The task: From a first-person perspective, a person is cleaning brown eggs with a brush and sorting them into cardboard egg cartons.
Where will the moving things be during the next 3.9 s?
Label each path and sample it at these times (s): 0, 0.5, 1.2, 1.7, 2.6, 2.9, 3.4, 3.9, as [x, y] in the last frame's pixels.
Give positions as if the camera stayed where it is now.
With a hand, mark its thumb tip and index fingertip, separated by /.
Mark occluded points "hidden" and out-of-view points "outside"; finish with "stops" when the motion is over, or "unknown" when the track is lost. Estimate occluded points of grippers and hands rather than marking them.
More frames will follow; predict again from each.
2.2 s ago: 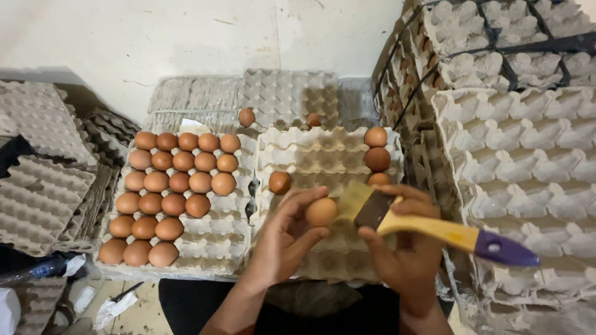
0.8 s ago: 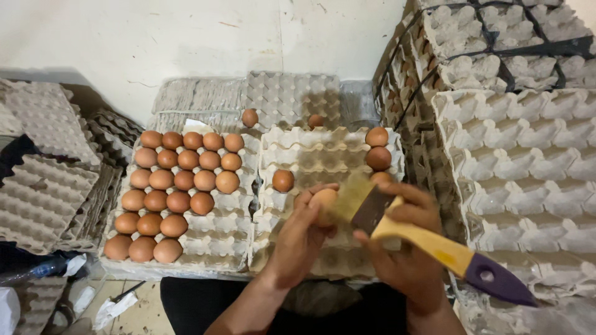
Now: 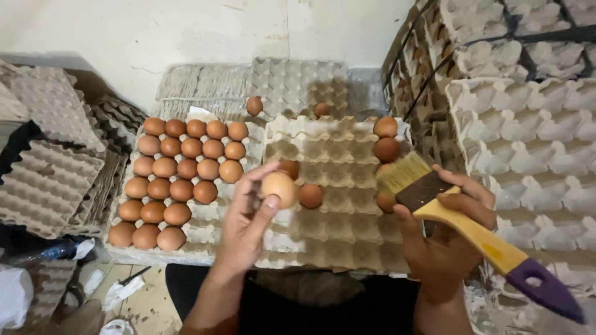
paintbrush with yellow and purple handle: [468, 228] [450, 225] [445, 225] [431, 226] [432, 229] [425, 235] [439, 222] [427, 232]
brown egg: [205, 192] [205, 192] [205, 191] [232, 186] [330, 202] [331, 198] [334, 201] [331, 189]
left hand: [277, 199]/[277, 166] [289, 204]/[285, 186] [222, 195]/[194, 186] [239, 189]/[221, 174] [327, 196]/[339, 179] [316, 187]/[336, 178] [325, 189]/[341, 184] [320, 186]/[333, 170]
right hand: [401, 205]/[445, 198] [388, 213]/[424, 202] [387, 218]/[420, 205] [375, 225]/[404, 210] [363, 233]/[393, 214] [359, 234]/[389, 218] stops

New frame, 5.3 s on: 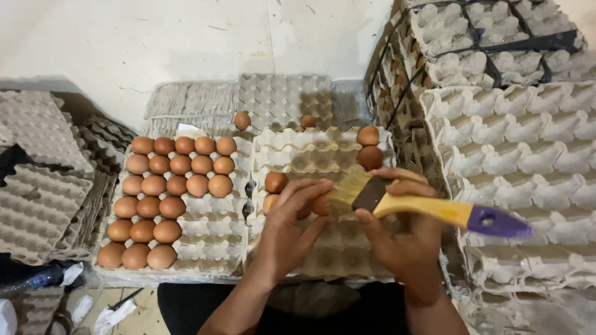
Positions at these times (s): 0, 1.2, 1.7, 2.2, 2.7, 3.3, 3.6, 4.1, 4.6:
paintbrush with yellow and purple handle: [426, 207] [436, 223] [431, 228] [414, 245] [393, 251] [390, 261] [406, 228] [389, 242] [409, 218]
brown egg: [322, 202] [305, 201] [269, 233] stops
brown egg: [220, 185] [220, 185] [220, 185] [220, 185] [221, 186] [306, 217] [313, 217] [311, 207] [316, 213]
left hand: [320, 220]/[331, 187] [294, 204]/[297, 183] [275, 245]/[267, 226] [241, 220]/[237, 200] [232, 189]/[212, 179] [296, 217]/[306, 197] [302, 210]/[321, 200] [292, 201]/[313, 188] [298, 203]/[307, 189]
right hand: [355, 223]/[386, 204] [376, 205]/[415, 199] [374, 221]/[404, 211] [361, 241]/[389, 227] [351, 251]/[374, 235] [335, 267]/[355, 259] [343, 244]/[369, 223] [337, 253]/[356, 229] [352, 241]/[375, 214]

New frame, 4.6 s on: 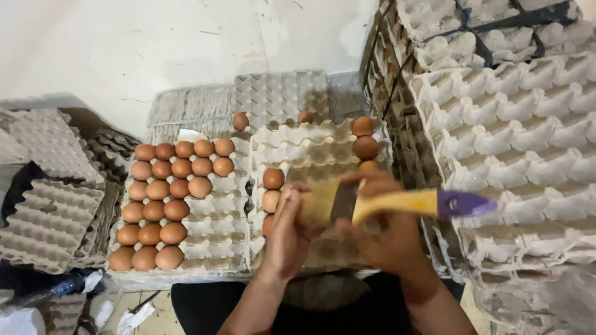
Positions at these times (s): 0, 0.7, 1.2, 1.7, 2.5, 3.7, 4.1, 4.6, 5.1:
paintbrush with yellow and purple handle: [396, 202] [376, 232] [382, 208] [410, 191] [407, 196] [416, 210] [425, 210] [432, 222] [425, 223]
brown egg: [310, 205] [305, 191] [305, 188] [317, 191] [308, 191] [291, 229] [295, 225] stops
left hand: [293, 196]/[302, 183] [293, 188]/[308, 171] [283, 182]/[304, 167] [323, 209]/[319, 170] [301, 197]/[300, 173] [299, 246]/[294, 223] [303, 241]/[300, 221] [222, 192]/[211, 185] [210, 189]/[184, 190]
right hand: [341, 229]/[363, 200] [329, 234]/[348, 208] [331, 216]/[354, 193] [348, 202]/[375, 180] [342, 204]/[374, 185] [359, 206]/[392, 192] [367, 208]/[401, 192] [370, 220]/[404, 203] [371, 223]/[401, 206]

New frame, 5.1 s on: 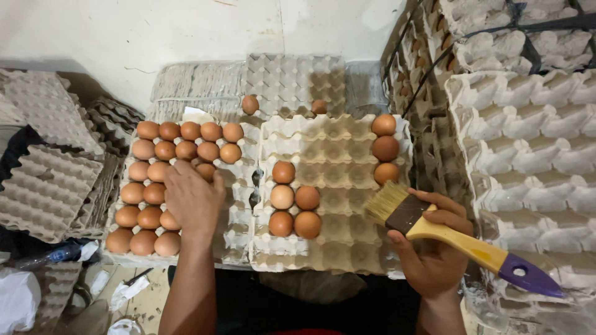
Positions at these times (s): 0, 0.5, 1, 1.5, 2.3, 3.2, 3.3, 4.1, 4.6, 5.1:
paintbrush with yellow and purple handle: [453, 238] [430, 257] [430, 233] [456, 239] [452, 245] [454, 243] [442, 261] [478, 236] [488, 215] [485, 218]
brown egg: [205, 172] [289, 202] [318, 227] [331, 214] [341, 203] [346, 197] [341, 197] [350, 204] [329, 213] [339, 225]
left hand: [217, 172]/[191, 171] [297, 219]/[286, 192] [325, 232]/[323, 209] [329, 217]/[342, 191] [323, 194]/[345, 179] [331, 193]/[348, 177] [334, 196]/[350, 178] [353, 223]/[351, 183] [337, 227]/[339, 194] [345, 238]/[343, 227]
right hand: [392, 230]/[429, 217] [365, 259]/[400, 235] [361, 227]/[397, 212] [378, 249]/[417, 225] [369, 244]/[391, 220] [381, 240]/[417, 218] [376, 254]/[404, 229] [398, 229]/[437, 208] [411, 198]/[455, 190] [409, 204]/[453, 195]

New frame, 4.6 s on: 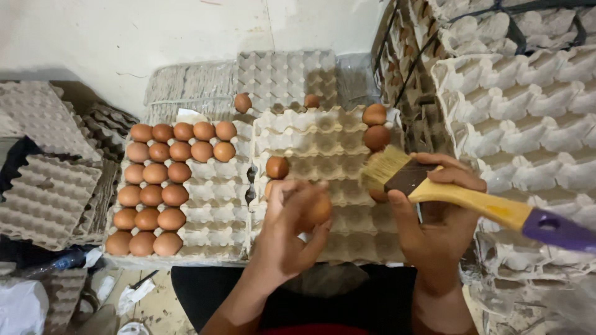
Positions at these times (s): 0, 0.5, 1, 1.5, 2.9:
paintbrush with yellow and purple handle: [468, 199] [465, 203] [458, 209] [412, 234] [429, 225]
brown egg: [317, 207] [330, 219] [328, 220] [325, 219] hidden
brown egg: [223, 151] [223, 151] [223, 151] [221, 152] [313, 216]
left hand: [326, 221]/[326, 187] [337, 232]/[334, 221] [331, 233]/[331, 214] [220, 160]/[230, 144] [308, 221]/[318, 197]
right hand: [394, 187]/[436, 177] [393, 193]/[434, 181] [390, 202]/[429, 191] [365, 231]/[393, 219] [351, 218]/[388, 202]

